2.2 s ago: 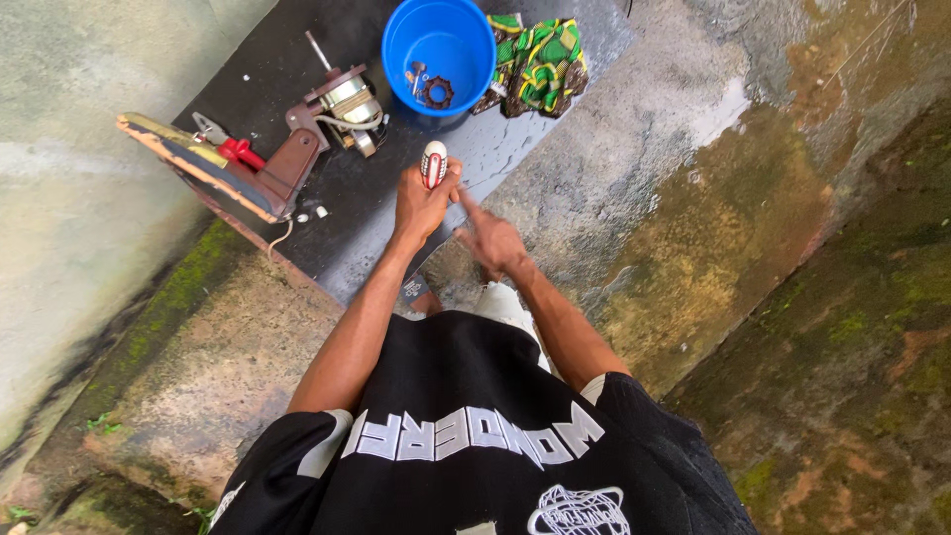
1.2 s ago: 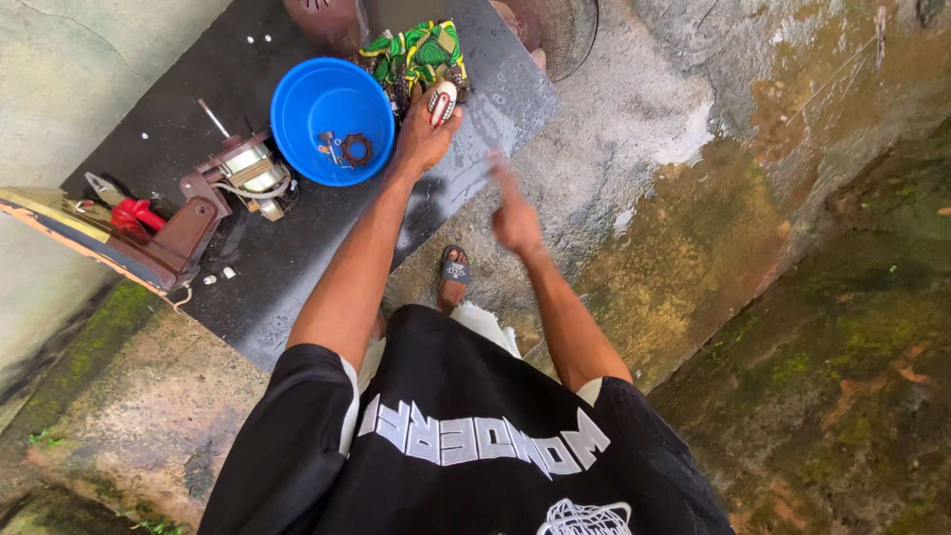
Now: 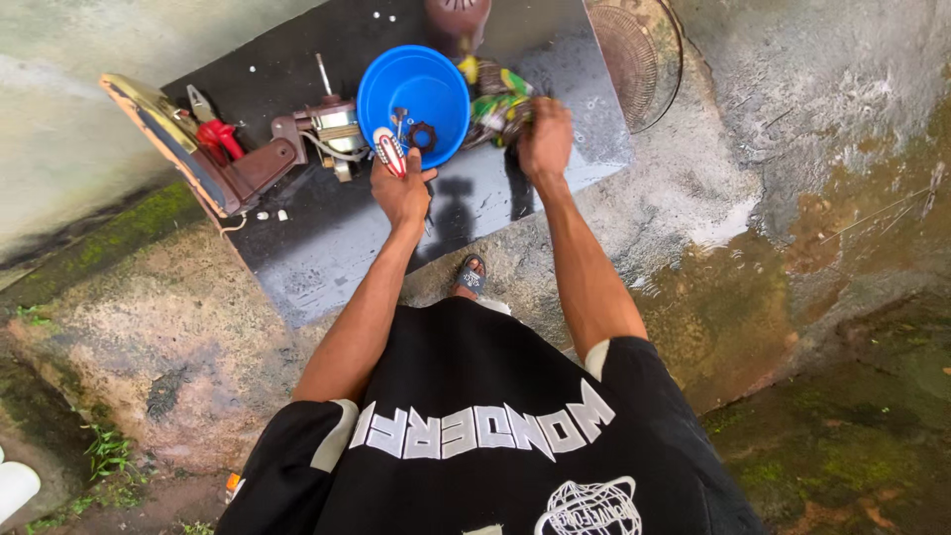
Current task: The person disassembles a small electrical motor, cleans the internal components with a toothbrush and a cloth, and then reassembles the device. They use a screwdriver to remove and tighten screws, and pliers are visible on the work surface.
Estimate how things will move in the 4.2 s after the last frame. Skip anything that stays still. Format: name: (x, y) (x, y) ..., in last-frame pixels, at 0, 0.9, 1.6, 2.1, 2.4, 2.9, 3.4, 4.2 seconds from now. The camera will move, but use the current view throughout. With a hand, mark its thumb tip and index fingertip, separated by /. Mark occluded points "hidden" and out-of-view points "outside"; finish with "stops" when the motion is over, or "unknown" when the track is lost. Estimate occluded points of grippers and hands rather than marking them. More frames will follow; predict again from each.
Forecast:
screwdriver with red and white flag-pattern handle: (392, 158) (351, 149) (368, 165) (372, 155) (374, 146) (377, 144) (366, 169) (336, 235)
green, yellow and brown patterned cloth: (498, 104) (443, 188) (596, 113) (537, 171) (457, 214) (578, 166) (560, 172) (475, 182)
blue plastic bowl holding small parts: (413, 107) (394, 88) (405, 114) (408, 108) (408, 96) (403, 78) (406, 91) (406, 91)
left hand: (414, 149)/(402, 141) (382, 136)/(377, 150) (396, 155)/(386, 162) (400, 146)/(389, 151) (402, 139)/(389, 135) (405, 136)/(402, 131) (390, 161)/(370, 131) (364, 232)/(365, 219)
right hand: (528, 125)/(533, 103) (409, 200)/(412, 164) (571, 103)/(604, 76) (511, 186)/(517, 152) (436, 244)/(422, 209) (563, 173)/(585, 150) (551, 173)/(603, 162) (515, 168)/(489, 161)

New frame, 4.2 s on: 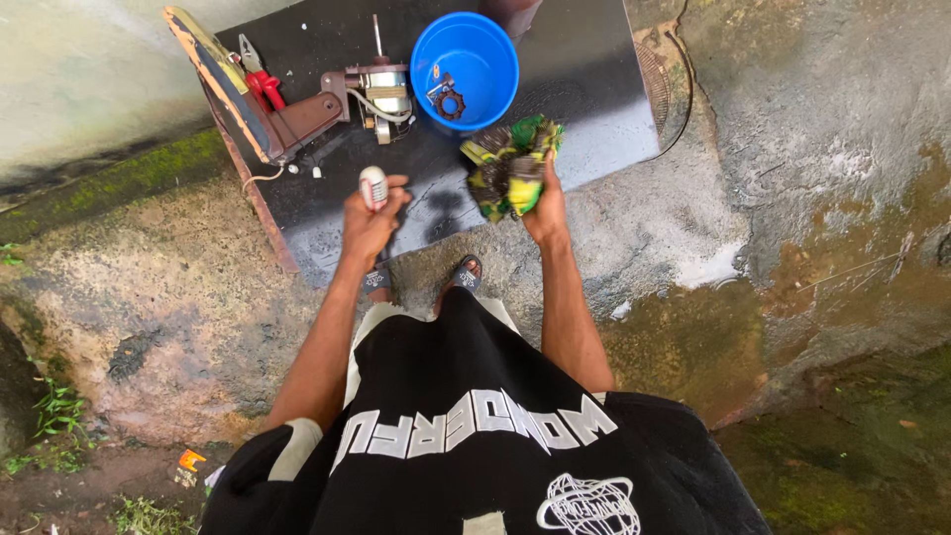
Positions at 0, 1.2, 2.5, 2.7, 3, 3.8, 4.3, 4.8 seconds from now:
screwdriver with red and white flag-pattern handle: (374, 192) (348, 188) hidden hidden (387, 177) (357, 207) (328, 216) (374, 176)
green, yellow and brown patterned cloth: (510, 166) (441, 201) (465, 168) (468, 164) (432, 181) (476, 167) (438, 165) (451, 187)
left hand: (402, 193)/(404, 182) (374, 194)/(386, 185) (426, 217)/(429, 213) (431, 205)/(434, 197) (414, 196)/(415, 181) (379, 218)/(383, 201) (351, 225)/(354, 208) (398, 176)/(402, 177)
right hand: (551, 158)/(525, 150) (511, 187)/(504, 178) (387, 226)/(404, 194) (206, 206)/(192, 161) (446, 164)/(456, 133) (438, 177)/(472, 136) (419, 196)/(417, 157) (416, 217)/(431, 178)

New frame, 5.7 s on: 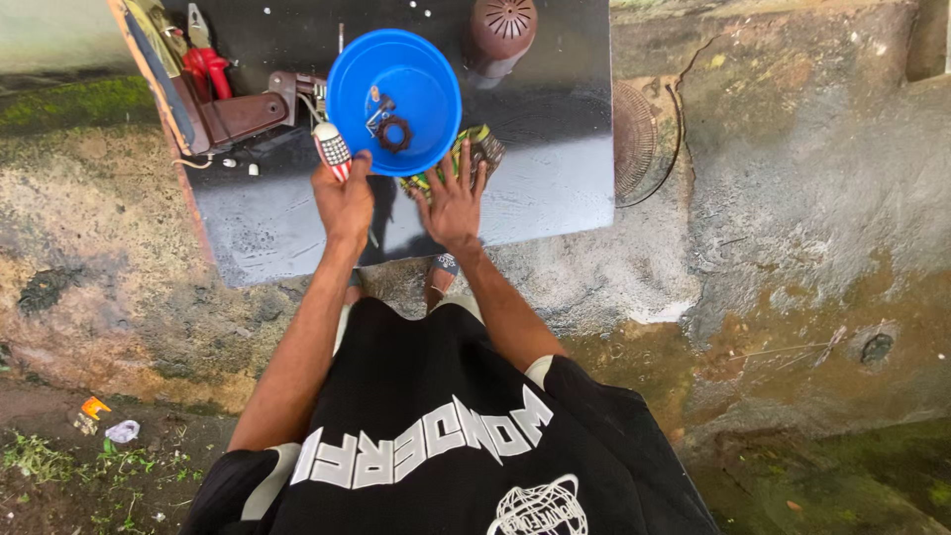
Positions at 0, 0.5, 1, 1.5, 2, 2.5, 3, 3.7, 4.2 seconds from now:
screwdriver with red and white flag-pattern handle: (336, 158) (350, 168) (361, 167) (382, 193) (371, 183) (368, 180) (428, 176) (350, 192) (265, 145)
green, yellow and brown patterned cloth: (453, 163) (581, 158) (534, 112) outside (594, 183) (447, 205) (546, 216) (387, 233) (406, 178)
blue plastic bowl holding small parts: (394, 103) (407, 114) (420, 113) (439, 149) (437, 140) (432, 137) (483, 150) (538, 136) (538, 136)
left hand: (364, 154)/(364, 163) (381, 165)/(376, 177) (392, 164)/(387, 178) (407, 187)/(401, 199) (401, 184)/(395, 195) (397, 183)/(393, 197) (448, 182)/(444, 184) (375, 198)/(366, 193) (289, 142)/(273, 148)
right hand: (411, 187)/(423, 153) (549, 160)/(581, 136) (495, 128)/(518, 93) (550, 4)/outside (563, 178)/(598, 160) (424, 223)/(429, 187) (516, 221)/(546, 198) (384, 266)/(360, 247) (380, 201)/(387, 167)

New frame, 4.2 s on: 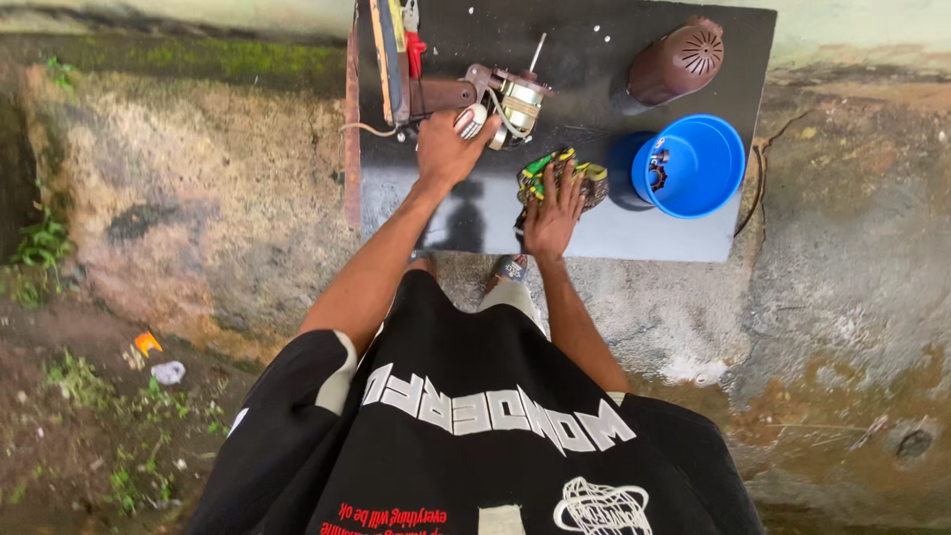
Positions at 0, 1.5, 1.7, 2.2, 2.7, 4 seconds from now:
screwdriver with red and white flag-pattern handle: (470, 125) (739, 92) (791, 114) (735, 129) (728, 115) (674, 126)
fan motor on brown and gold base: (443, 95) (443, 95) (443, 95) (443, 95) (440, 94) (431, 61)
left hand: (494, 126)/(472, 129) (663, 126)/(679, 105) (666, 134)/(676, 124) (553, 140)/(553, 129) (413, 80)/(384, 59) (387, 55)/(356, 16)
right hand: (532, 196)/(550, 166) (650, 142)/(655, 127) (721, 146)/(740, 128) (695, 134)/(698, 144) (661, 134)/(694, 123) (487, 66)/(534, 24)

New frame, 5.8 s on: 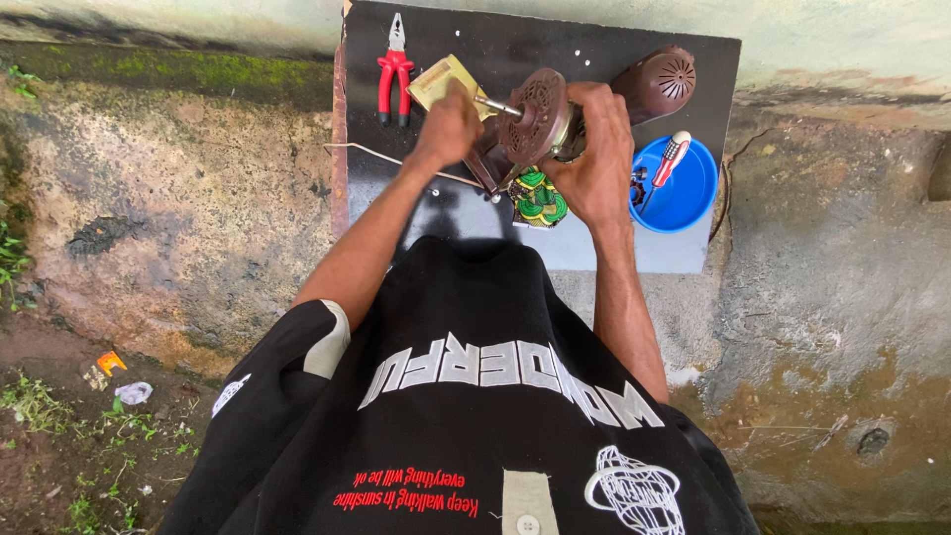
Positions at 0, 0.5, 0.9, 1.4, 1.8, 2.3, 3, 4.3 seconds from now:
fan motor on brown and gold base: (493, 128) (498, 150) (508, 127) (508, 143) (521, 159) (510, 147) (508, 125) (550, 91)
left hand: (473, 100)/(467, 102) (375, 9)/(368, 6) (426, 106)/(432, 108) (372, 67)/(372, 60) (444, 130)/(439, 101) (445, 169)/(443, 153) (421, 171)/(428, 154) (401, 157)/(404, 160)
right hand: (536, 154)/(562, 98) (559, 159)/(602, 109) (573, 137)/(628, 85) (576, 146)/(621, 98) (583, 152)/(610, 95) (567, 125)/(551, 69) (578, 100)/(580, 37) (681, 72)/(692, 12)

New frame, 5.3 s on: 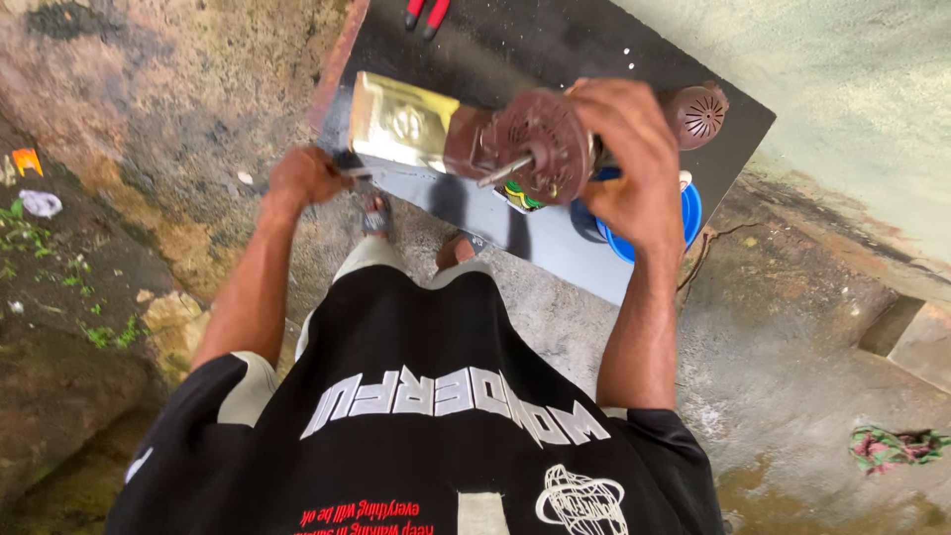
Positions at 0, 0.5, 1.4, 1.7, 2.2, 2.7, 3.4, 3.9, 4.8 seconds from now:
green, yellow and brown patterned cloth: (523, 193) (523, 193) (523, 193) (523, 193) (523, 193) (523, 193) (523, 193) (597, 129) (461, 104)
fan motor on brown and gold base: (475, 143) (440, 203) (513, 104) (511, 82) (505, 65) (512, 61) (499, 71) (504, 76) (504, 78)
left hand: (352, 185)/(332, 184) (384, 175)/(386, 160) (477, 199)/(468, 189) (470, 161)/(445, 148) (461, 141)/(436, 68) (544, 81)/(537, 35) (533, 84)/(525, 69) (535, 79)/(514, 38) (447, 159)/(455, 92)
right hand: (551, 159)/(564, 108) (504, 246)/(504, 193) (590, 103)/(542, 53) (588, 40)/(547, 10) (567, 19)/outside (579, 48)/outside (562, 113)/(565, 108) (533, 137)/(551, 116) (461, 153)/(465, 130)

